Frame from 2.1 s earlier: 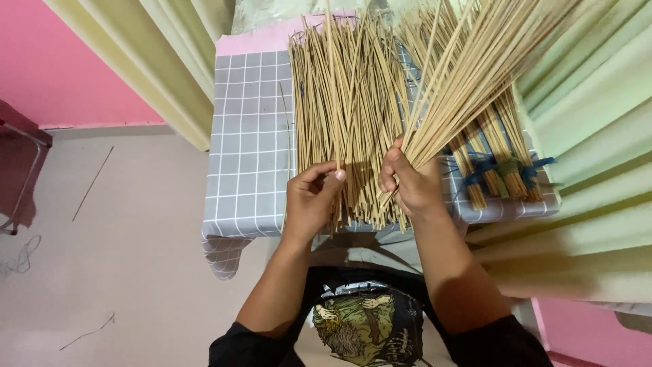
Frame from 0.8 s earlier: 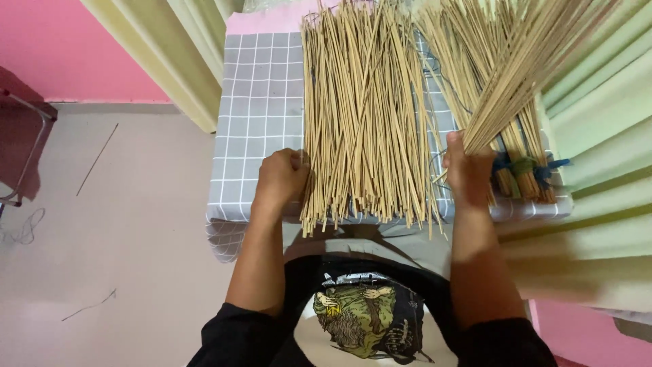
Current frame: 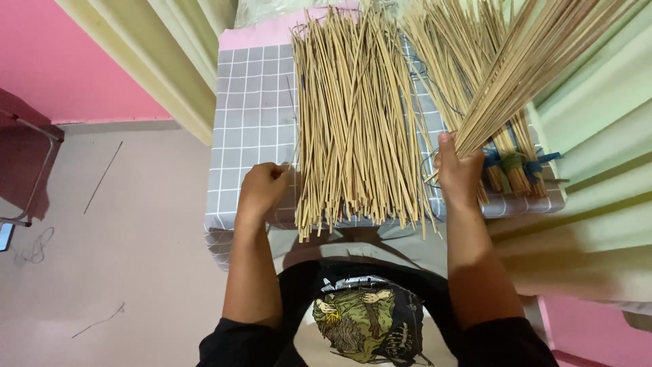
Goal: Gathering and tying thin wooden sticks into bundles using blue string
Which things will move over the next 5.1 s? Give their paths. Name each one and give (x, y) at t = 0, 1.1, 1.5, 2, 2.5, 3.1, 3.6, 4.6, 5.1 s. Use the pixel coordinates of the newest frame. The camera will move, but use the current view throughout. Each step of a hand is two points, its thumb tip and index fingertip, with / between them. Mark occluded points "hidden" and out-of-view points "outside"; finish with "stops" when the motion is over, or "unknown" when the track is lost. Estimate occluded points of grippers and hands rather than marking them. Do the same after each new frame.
bundle of thin wooden sticks: (514, 82) (477, 80) (568, 72) (474, 72) (526, 74) (484, 86) (552, 70) (520, 70) (438, 85)
thin wooden stick: hidden (280, 122) (284, 115) (290, 114) (271, 93) hidden hidden hidden hidden
left hand: (287, 178)/(284, 175) (372, 184)/(379, 175) (290, 168)/(282, 168) (295, 172)/(290, 166) (271, 160)/(271, 150) (374, 190)/(377, 172) (303, 172)/(295, 174) (256, 155)/(258, 155) (364, 182)/(363, 174)
right hand: (445, 134)/(442, 143) (381, 164)/(376, 157) (475, 101)/(495, 98) (426, 139)/(426, 145) (457, 116)/(460, 109) (384, 145)/(379, 150) (461, 122)/(470, 118) (453, 120)/(451, 129) (371, 151)/(370, 152)

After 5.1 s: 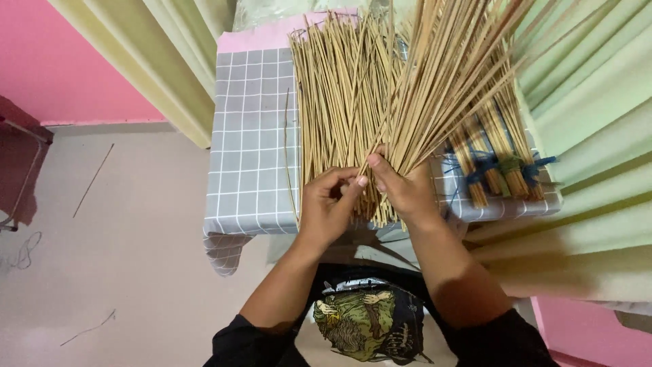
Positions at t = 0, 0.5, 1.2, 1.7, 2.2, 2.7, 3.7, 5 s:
bundle of thin wooden sticks: (438, 87) (555, 81) (479, 76) (439, 89) (541, 78) (475, 79) (450, 88) (194, 120)
thin wooden stick: hidden (280, 86) (304, 83) hidden hidden hidden hidden hidden
thin wooden stick: (286, 158) (286, 158) (286, 158) (286, 158) (290, 149) (292, 143) hidden hidden
left hand: (365, 182)/(364, 175) (291, 163)/(297, 160) (313, 167)/(316, 162) (372, 186)/(369, 176) (306, 175)/(294, 180) (291, 173)/(287, 172) (338, 169)/(346, 164) (282, 124)/(303, 153)
right hand: (373, 151)/(371, 153) (478, 104)/(492, 94) (431, 127)/(435, 144) (373, 155)/(367, 165) (441, 133)/(443, 146) (428, 141)/(423, 149) (372, 146)/(362, 148) (360, 177)/(362, 161)

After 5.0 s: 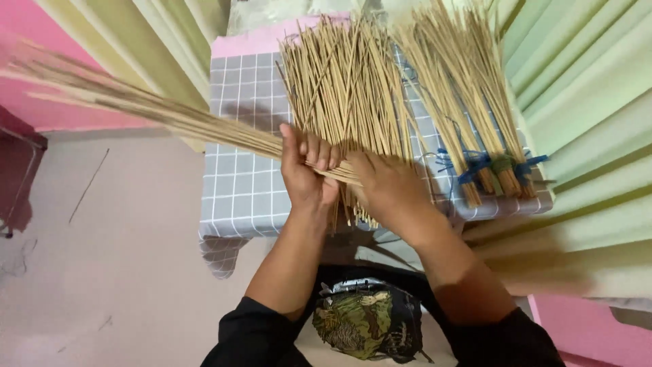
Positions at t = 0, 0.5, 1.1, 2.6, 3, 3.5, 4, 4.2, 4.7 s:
bundle of thin wooden sticks: (194, 124) (208, 129) (228, 129) (229, 164) (222, 187) (227, 166) (188, 134) (216, 108) (179, 120)
left hand: (279, 127)/(300, 155) (293, 145)/(310, 136) (320, 153)/(325, 154) (300, 156)/(311, 176) (306, 176)/(332, 194) (291, 162)/(314, 172) (259, 132)/(258, 156) (272, 123)/(267, 141) (266, 138)/(264, 163)
right hand: (356, 178)/(358, 162) (358, 194)/(361, 170) (359, 202)/(366, 174) (402, 179)/(388, 141) (351, 193)/(356, 170) (377, 184)/(372, 176) (425, 186)/(425, 151) (446, 188)/(454, 155) (422, 192)/(420, 164)

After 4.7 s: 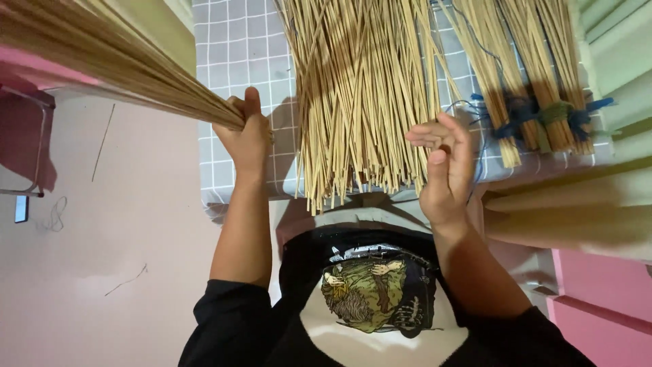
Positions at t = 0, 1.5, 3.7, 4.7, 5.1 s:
bundle of thin wooden sticks: (138, 73) (178, 173) (211, 161) (265, 129) (257, 130)
blue string: (477, 148) (477, 148) hidden (361, 173) (351, 178)
left hand: (249, 88)/(251, 119) (309, 172)/(312, 202) (290, 130)/(278, 139) (371, 148)/(345, 133) (386, 176)/(342, 136)
right hand: (439, 149)/(439, 112) (352, 199)/(361, 202) (600, 56)/(603, 17) (397, 97)/(372, 105) (377, 142)/(362, 111)

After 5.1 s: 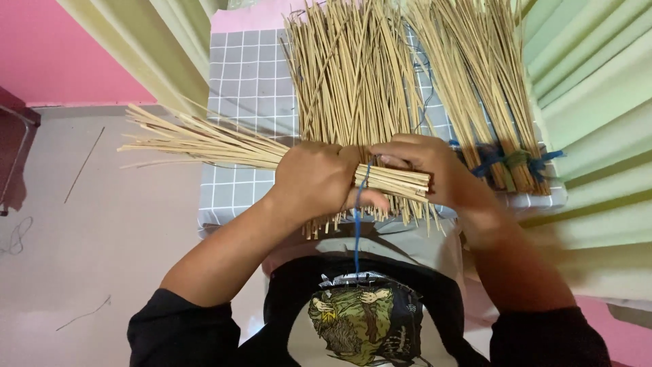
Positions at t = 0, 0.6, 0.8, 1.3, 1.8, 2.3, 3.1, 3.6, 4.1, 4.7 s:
bundle of thin wooden sticks: (275, 158) (252, 148) (252, 147) (247, 159) (278, 179) (247, 151) (260, 150) (258, 160) (272, 167) (239, 175)
blue string: (359, 204) (346, 175) (348, 188) (357, 177) (387, 191) (348, 181) (365, 182) (369, 194) (376, 196) (372, 204)
left hand: (388, 205)/(347, 169) (338, 120)/(332, 151) (337, 121)/(325, 150) (365, 154)/(347, 171) (377, 197)/(359, 193) (351, 151)/(339, 154) (366, 162)/(353, 163) (376, 177)/(360, 173) (374, 179)/(359, 181) (374, 188)/(356, 192)
right hand: (377, 177)/(365, 150) (365, 225)/(347, 216) (374, 253)/(355, 243) (423, 262)/(428, 262) (402, 119)/(390, 127) (365, 223)/(353, 223) (382, 194)/(368, 190) (402, 202)/(389, 206) (388, 185)/(386, 193) (410, 206)/(398, 208)

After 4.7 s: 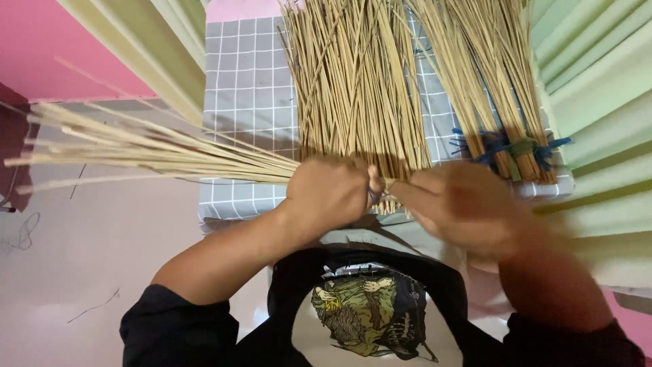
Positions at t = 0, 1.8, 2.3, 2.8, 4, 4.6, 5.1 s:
bundle of thin wooden sticks: (234, 165) hidden hidden (171, 9) (248, 111) (241, 146) (220, 130)
blue string: (372, 194) hidden hidden outside (377, 108) (389, 167) (358, 151)

